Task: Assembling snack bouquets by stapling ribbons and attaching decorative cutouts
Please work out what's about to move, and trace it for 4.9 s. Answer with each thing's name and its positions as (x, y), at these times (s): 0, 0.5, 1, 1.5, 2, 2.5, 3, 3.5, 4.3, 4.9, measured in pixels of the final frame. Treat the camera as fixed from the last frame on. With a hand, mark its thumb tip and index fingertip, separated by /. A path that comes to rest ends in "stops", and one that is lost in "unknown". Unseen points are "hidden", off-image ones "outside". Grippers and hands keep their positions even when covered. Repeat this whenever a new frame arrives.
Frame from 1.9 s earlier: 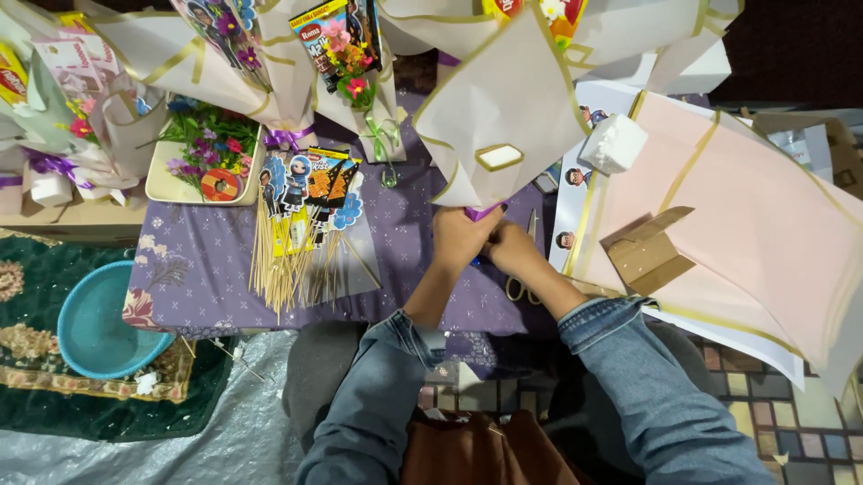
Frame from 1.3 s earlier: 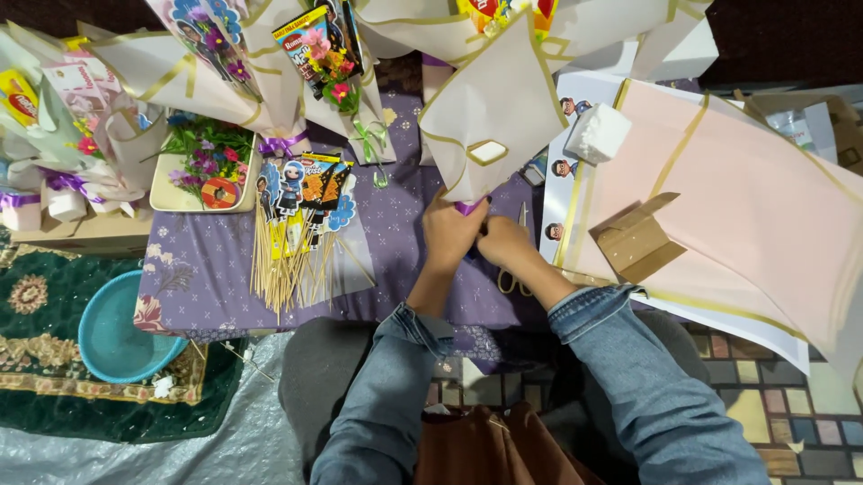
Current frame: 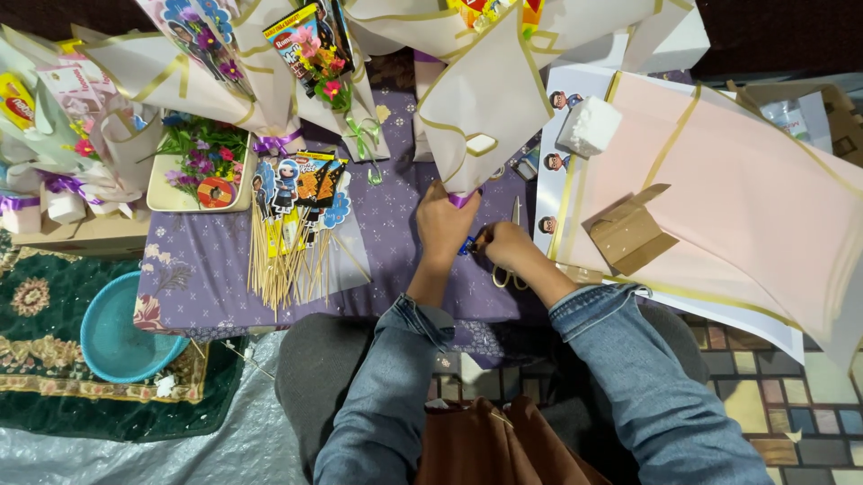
white gold-edged bouquet wrap with purple ribbon: (481, 123) (483, 121) (465, 124) (399, 137) (444, 161) (451, 162) (456, 165) (457, 166) (462, 169) (469, 166)
left hand: (478, 194)/(454, 187) (478, 195)/(454, 188) (474, 193)/(450, 191) (437, 201)/(432, 193) (450, 215)/(465, 217) (455, 217)/(470, 223) (456, 216)/(472, 223) (458, 218)/(473, 224) (458, 224)/(477, 226) (458, 225)/(474, 231)
right hand: (476, 245)/(485, 245) (475, 249)/(484, 249) (472, 258)/(477, 259) (494, 223)/(488, 218) (496, 216)/(492, 217) (494, 217)/(490, 224) (489, 219)/(483, 223) (485, 220)/(480, 221) (476, 234)/(475, 225) (470, 234)/(474, 217)

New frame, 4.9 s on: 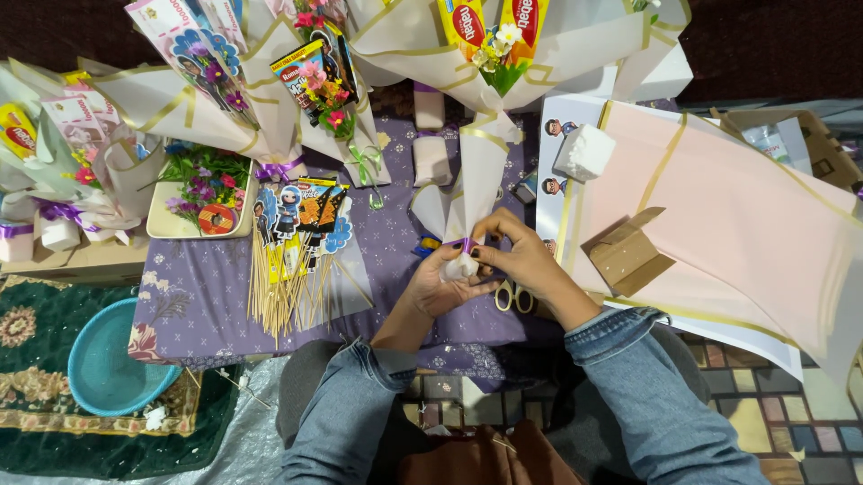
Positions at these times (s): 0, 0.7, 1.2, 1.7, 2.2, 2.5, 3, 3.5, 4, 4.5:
white gold-edged bouquet wrap with purple ribbon: (468, 189) (449, 185) (415, 162) (415, 139) (444, 130) (450, 130) stops
left hand: (457, 245)/(473, 251) (467, 245)/(475, 244) (456, 230)/(447, 224) (459, 208)/(439, 202) (467, 202)/(445, 202) stops
right hand: (471, 255)/(474, 237) (479, 240)/(491, 228) (497, 242)/(491, 242) (460, 268)/(461, 255) (458, 263)/(462, 259) (461, 254)/(465, 256) (464, 255)/(470, 257) (475, 261)/(484, 262) (473, 259)/(486, 262) (479, 266)/(488, 264)

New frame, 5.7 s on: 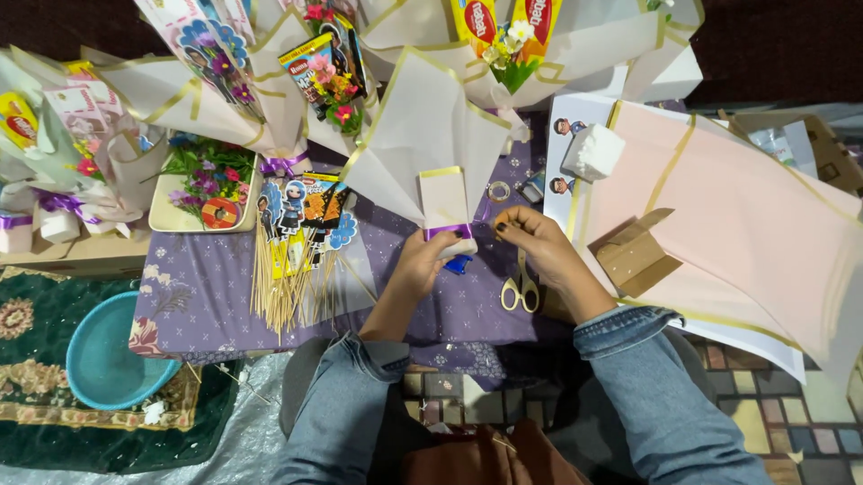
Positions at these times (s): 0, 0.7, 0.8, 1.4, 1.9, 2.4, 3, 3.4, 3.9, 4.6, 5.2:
white gold-edged bouquet wrap with purple ribbon: (434, 162) (454, 160) (453, 161) (459, 164) (466, 165) (463, 162) (461, 170) (459, 170) (436, 167) (451, 154) (426, 173)
left hand: (461, 236)/(454, 225) (473, 246)/(466, 239) (475, 246)/(466, 239) (475, 248)/(469, 242) (479, 251)/(472, 245) (486, 246)/(471, 234) (481, 242)/(477, 237) (474, 242)/(475, 241) (467, 232)/(468, 228) (459, 226)/(448, 212) (459, 230)/(460, 215)
right hand: (501, 227)/(495, 223) (491, 245)/(491, 238) (493, 241)/(492, 235) (495, 243)/(491, 236) (491, 246)/(496, 227) (494, 247)/(512, 231) (486, 250)/(510, 228) (486, 246)/(498, 231) (497, 248)/(496, 228) (487, 244)/(498, 223) (481, 259)/(473, 241)

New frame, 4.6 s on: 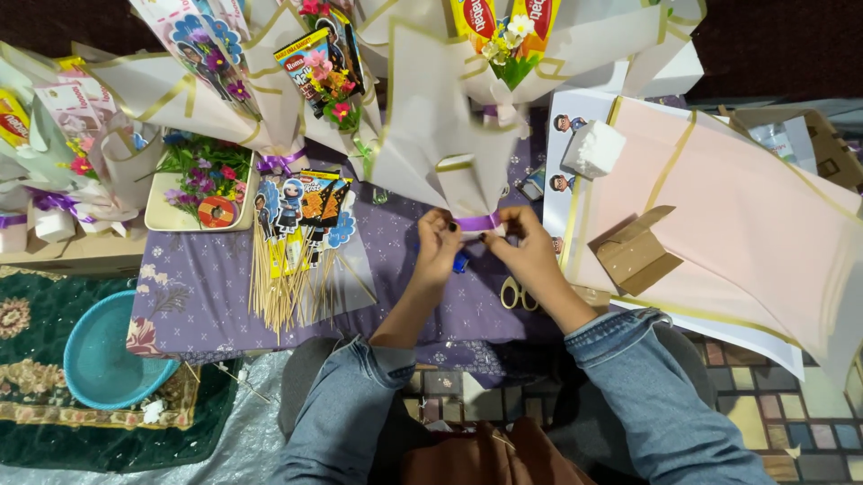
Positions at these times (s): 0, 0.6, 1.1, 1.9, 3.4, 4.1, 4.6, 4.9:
white gold-edged bouquet wrap with purple ribbon: (449, 148) (423, 169) (424, 168) (433, 164) (437, 148) (469, 143) (462, 152) (467, 157)
left hand: (457, 222)/(446, 208) (457, 226)/(458, 211) (464, 227)/(459, 218) (462, 233)/(462, 244) (475, 232)/(451, 208) (475, 236)/(461, 225) (480, 240)/(461, 220) (471, 245)/(463, 236)
right hand: (486, 240)/(497, 218) (480, 255)/(472, 237) (505, 248)/(485, 235) (471, 252)/(490, 210) (504, 220)/(492, 215) (496, 226)/(491, 229) (493, 229)/(499, 229) (495, 230)/(500, 230)

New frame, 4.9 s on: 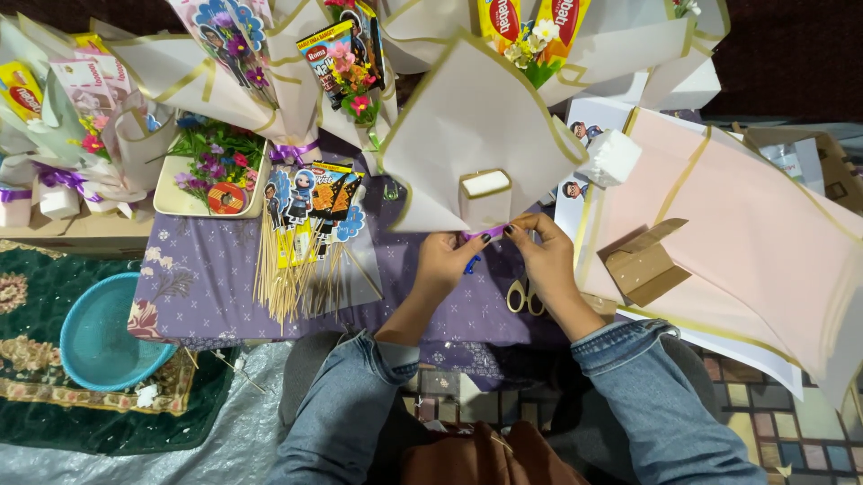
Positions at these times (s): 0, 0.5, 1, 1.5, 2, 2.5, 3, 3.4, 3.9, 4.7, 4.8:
white gold-edged bouquet wrap with purple ribbon: (483, 156) (491, 186) (488, 179) (479, 164) (474, 157) (471, 162) (473, 160) (473, 161) (476, 161) (185, 175) (173, 183)
left hand: (481, 244)/(473, 235) (498, 241)/(474, 227) (493, 245)/(473, 226) (497, 246)/(477, 220) (497, 244)/(483, 231) (493, 243)/(476, 227) (494, 243)/(476, 225) (499, 245)/(480, 225) (496, 244)/(476, 224) (278, 193)/(272, 201) (265, 199)/(261, 204)
right hand: (507, 231)/(511, 231) (508, 233)/(510, 230) (506, 233)/(508, 228) (498, 239)/(503, 236) (501, 237)/(503, 238) (506, 237)/(506, 243) (506, 239)/(507, 244) (503, 240)/(504, 245) (506, 240)/(506, 244) (423, 338)/(416, 307) (423, 339)/(417, 307)

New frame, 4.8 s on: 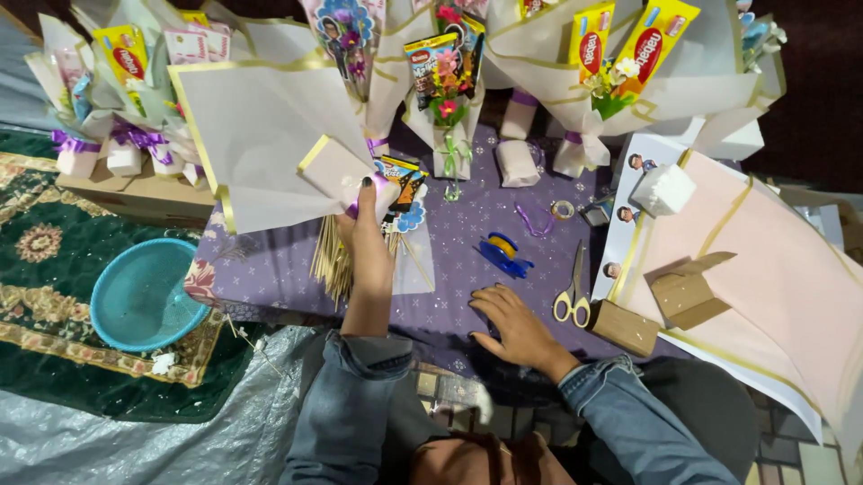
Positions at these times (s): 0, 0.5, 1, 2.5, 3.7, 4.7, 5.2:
white gold-edged bouquet wrap with purple ribbon: (294, 154) (307, 189) (338, 257) (282, 299) (265, 301) (269, 295) (285, 279)
blue scalloped greeting cutout on a stick: (409, 214) (409, 214) (409, 214) (409, 214) (411, 216) (441, 272) (437, 277)
left hand: (373, 180)/(355, 186) (373, 237)/(354, 231) (390, 315)/(372, 295) (366, 297)/(353, 288) (354, 326)/(340, 322) (362, 318)/(344, 312) (367, 319)/(353, 316)
right hand: (474, 333)/(473, 302) (463, 342)/(472, 305) (471, 342)/(481, 302) (470, 340)/(478, 300) (424, 224)/(424, 230) (460, 276)/(462, 273) (462, 313)/(473, 313)

